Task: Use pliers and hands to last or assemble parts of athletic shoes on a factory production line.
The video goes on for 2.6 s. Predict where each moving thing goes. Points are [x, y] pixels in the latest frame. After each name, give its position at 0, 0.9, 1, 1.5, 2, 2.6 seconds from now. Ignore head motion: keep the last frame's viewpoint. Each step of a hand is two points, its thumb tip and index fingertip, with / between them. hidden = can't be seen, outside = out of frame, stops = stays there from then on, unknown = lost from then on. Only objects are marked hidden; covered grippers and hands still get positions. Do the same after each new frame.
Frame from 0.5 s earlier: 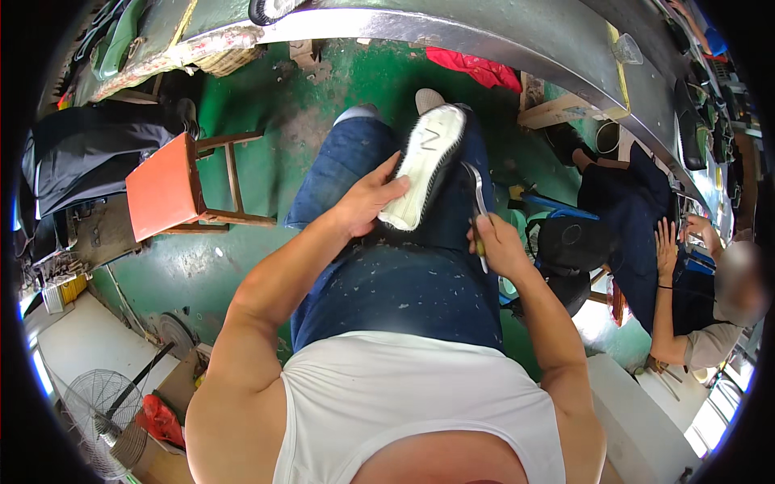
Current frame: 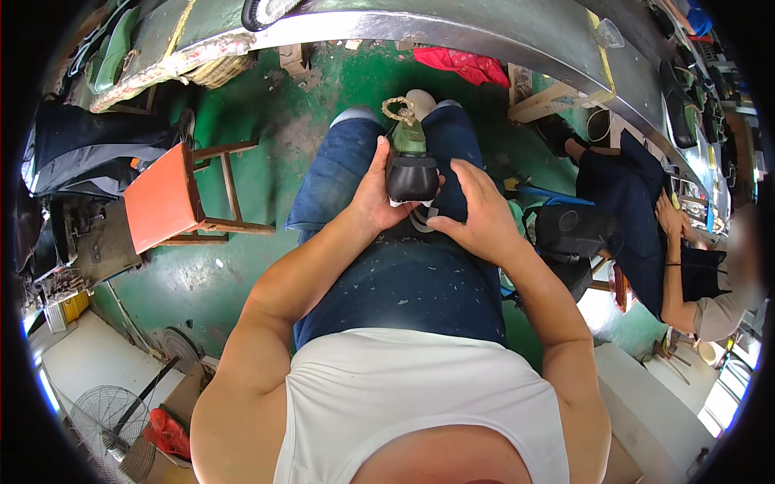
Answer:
black shoe on green last: [411, 157] [421, 154] [423, 150] [430, 158] [429, 193] [482, 52]
left hand: [380, 136]/[425, 153] [397, 119]/[424, 117] [396, 105]/[428, 116] [431, 105]/[445, 136] [425, 145]/[438, 165] [322, 105]/[324, 98]
right hand: [435, 220]/[454, 168] [411, 193]/[430, 115] [414, 188]/[421, 107] [409, 181]/[454, 126] [455, 171]/[427, 159] [505, 104]/[487, 52]

